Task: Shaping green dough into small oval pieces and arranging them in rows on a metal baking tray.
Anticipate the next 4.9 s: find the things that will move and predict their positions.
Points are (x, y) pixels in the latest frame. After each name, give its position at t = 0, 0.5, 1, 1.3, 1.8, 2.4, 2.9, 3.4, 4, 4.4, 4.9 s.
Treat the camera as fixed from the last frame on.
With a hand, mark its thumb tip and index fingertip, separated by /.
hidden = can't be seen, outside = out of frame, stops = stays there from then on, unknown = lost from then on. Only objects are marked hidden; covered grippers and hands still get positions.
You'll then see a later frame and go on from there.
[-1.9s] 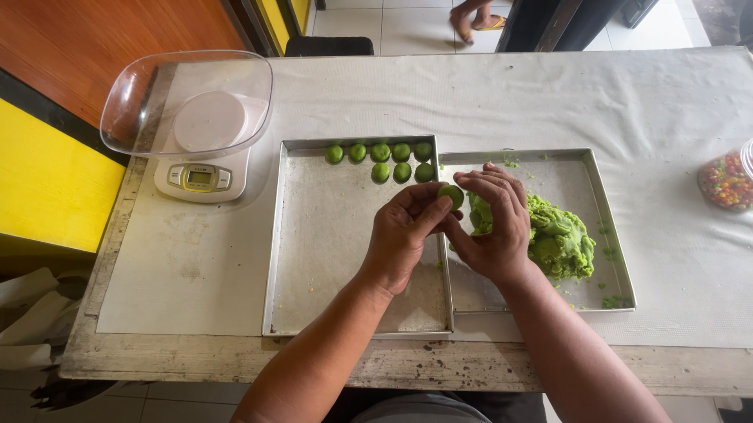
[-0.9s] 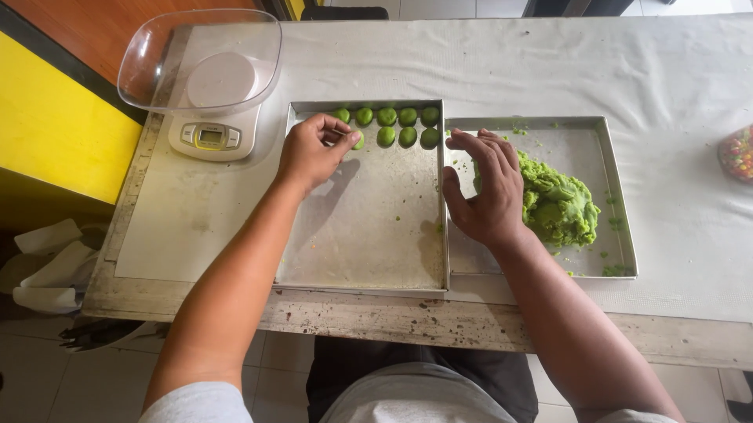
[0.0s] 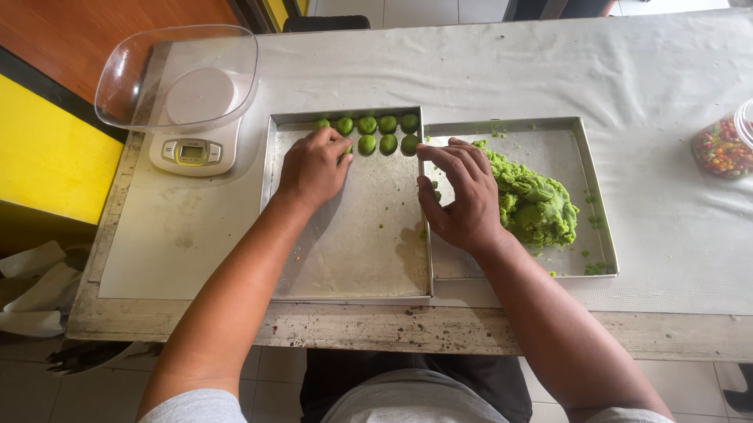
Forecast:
left hand: (346, 158)/(350, 145) (352, 158)/(353, 148) (368, 170)/(356, 143) (391, 173)/(377, 139) (426, 188)/(413, 149) (420, 186)/(413, 148) (417, 190)/(437, 165) (408, 185)/(436, 167) (401, 180)/(428, 154) stops
right hand: (424, 177)/(419, 148) (418, 179)/(412, 154) (418, 180)/(411, 157) (418, 180)/(410, 155) (470, 179)/(479, 142) (532, 236)/(560, 177) (579, 194)/(666, 153) (663, 179)/(638, 182) (529, 202)/(548, 180) (536, 214)/(557, 191) (566, 207)/(560, 203)

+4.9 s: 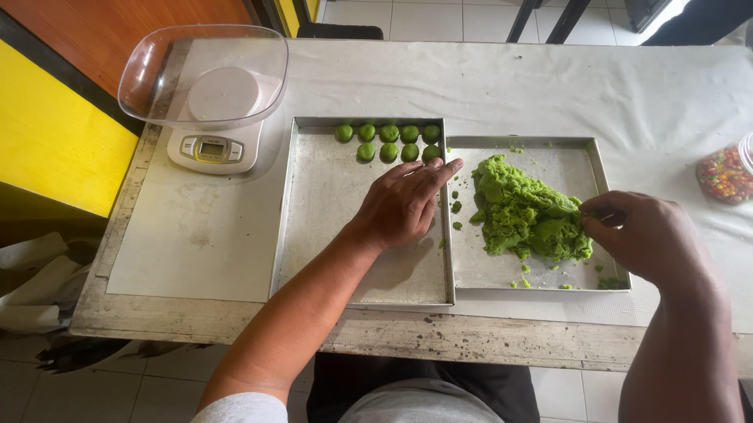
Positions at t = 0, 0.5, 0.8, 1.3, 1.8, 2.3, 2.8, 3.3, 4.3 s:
small green dough oval: (594, 216) (572, 203) (585, 205) (591, 210) (529, 157) (511, 153) (524, 166) (542, 161) hidden
left hand: (432, 186)/(457, 163) (437, 189)/(454, 161) (439, 190)/(455, 163) (434, 187)/(447, 161) (422, 169)/(429, 157) (411, 166)/(421, 162) (413, 169)/(423, 162) (416, 171)/(427, 164) (337, 128)/(392, 100)
right hand: (587, 223)/(579, 219) (552, 215)/(554, 194) (578, 210)/(576, 199) (580, 217)/(580, 215) (509, 168)/(506, 163) (490, 164)/(494, 159) (505, 180)/(503, 171) (527, 170)/(523, 163) (407, 217)/(382, 167)

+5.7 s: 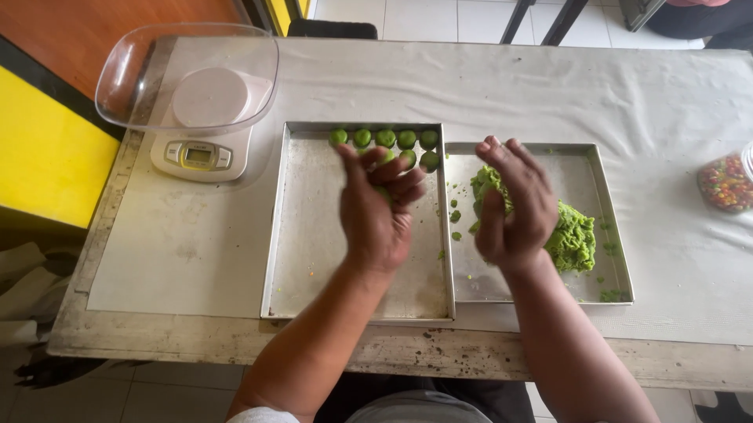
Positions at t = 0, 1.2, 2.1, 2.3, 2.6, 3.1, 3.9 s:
small green dough oval: (384, 192) (368, 189) (398, 191) (395, 189) (392, 185) (399, 197) (395, 200)
left hand: (333, 154)/(378, 157) (341, 152)/(377, 172) (394, 163)/(424, 136) (402, 167)/(434, 139) (345, 154)/(391, 122) (353, 156)/(419, 133) (305, 159)/(360, 122)
right hand: (495, 191)/(485, 152) (469, 254)/(455, 244) (404, 229)/(398, 162) (407, 244)/(393, 180) (408, 211)/(394, 165) (414, 219)/(392, 176) (406, 226)/(392, 194)

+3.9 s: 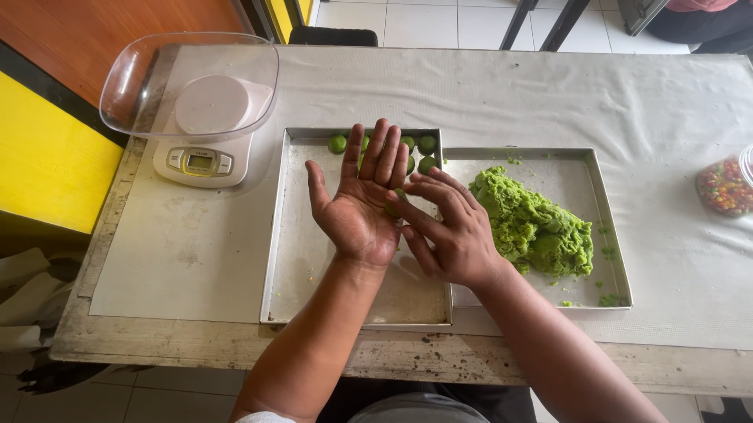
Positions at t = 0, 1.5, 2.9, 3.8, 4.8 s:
left hand: (305, 161)/(360, 125) (322, 170)/(382, 126) (330, 168)/(389, 128) (319, 169)/(373, 131) (319, 170)/(373, 135)
right hand: (404, 228)/(390, 196) (396, 274)/(373, 227) (422, 218)/(397, 174) (412, 240)/(387, 196) (417, 235)/(391, 192)

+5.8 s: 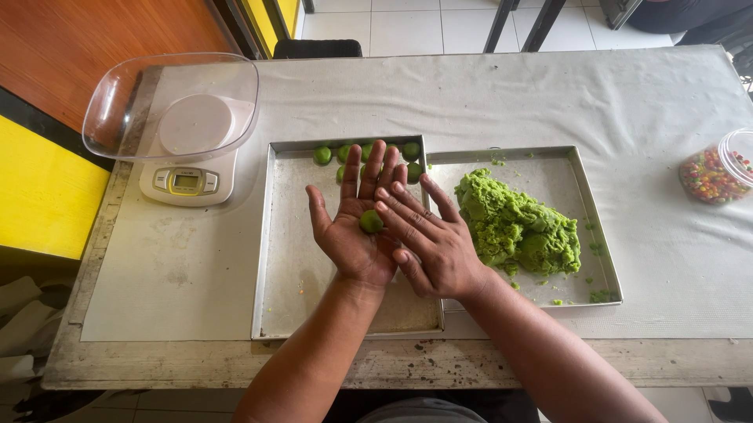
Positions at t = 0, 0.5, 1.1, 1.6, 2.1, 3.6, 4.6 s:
left hand: (305, 187)/(357, 148) (329, 171)/(370, 151) (319, 174)/(370, 149) (309, 178)/(369, 140) (308, 181)/(361, 140) (302, 185)/(352, 144) (302, 185)/(350, 145)
right hand: (398, 254)/(373, 205) (390, 274)/(361, 225) (388, 274)/(363, 220) (410, 249)/(376, 194) (396, 256)/(373, 199) (393, 262)/(375, 205) (387, 267)/(372, 207)

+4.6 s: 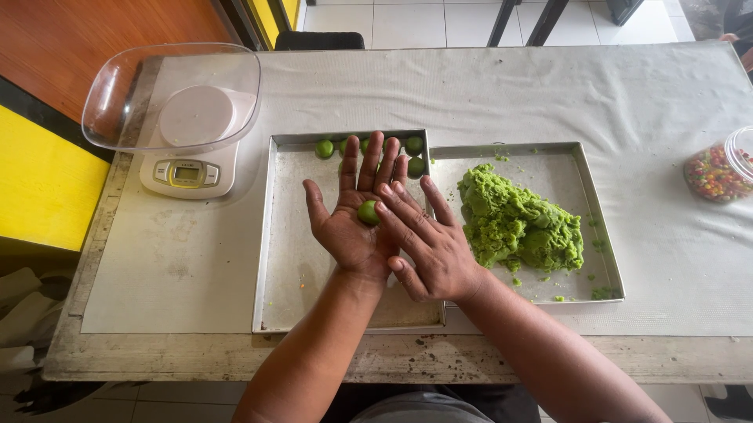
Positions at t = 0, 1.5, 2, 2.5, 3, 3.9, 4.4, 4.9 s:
small green dough oval: (368, 213) hidden (371, 231) (367, 240) (395, 222) (444, 191) (437, 187) (439, 185)
left hand: (304, 180)/(354, 139) (304, 181)/(358, 137) (297, 184)/(348, 136) (283, 187)/(336, 131) (293, 185)/(345, 136) (434, 195)/(437, 175) (433, 187)/(434, 174) (426, 189)/(424, 173)
right hand: (390, 264)/(376, 203) (383, 257)/(354, 209) (403, 259)/(371, 221) (402, 275)/(367, 239) (398, 275)/(362, 243) (430, 195)/(448, 175) (424, 198)/(443, 167) (422, 200)/(451, 164)

